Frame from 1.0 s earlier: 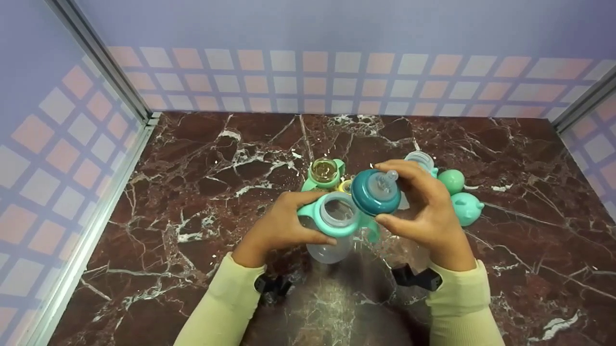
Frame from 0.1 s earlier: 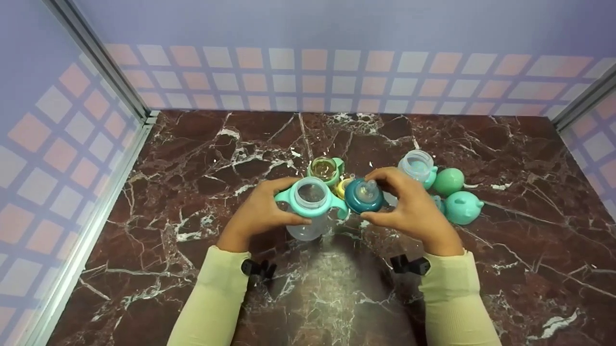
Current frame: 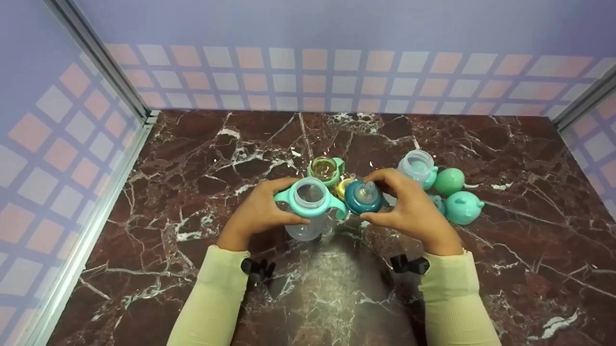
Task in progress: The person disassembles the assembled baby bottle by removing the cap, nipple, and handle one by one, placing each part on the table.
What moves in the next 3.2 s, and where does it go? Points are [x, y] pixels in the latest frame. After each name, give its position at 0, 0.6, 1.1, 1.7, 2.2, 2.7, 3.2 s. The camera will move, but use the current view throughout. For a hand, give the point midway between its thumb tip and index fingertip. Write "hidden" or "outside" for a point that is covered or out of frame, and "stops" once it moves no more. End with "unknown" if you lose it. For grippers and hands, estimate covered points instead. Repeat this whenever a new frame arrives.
clear baby bottle with mint handles: [309, 206] [300, 205] [299, 201] stops
dark teal collar with clear nipple: [364, 196] [359, 205] [358, 215] stops
left hand: [307, 199] [297, 199] [297, 196] stops
right hand: [359, 198] [357, 208] [355, 214] stops

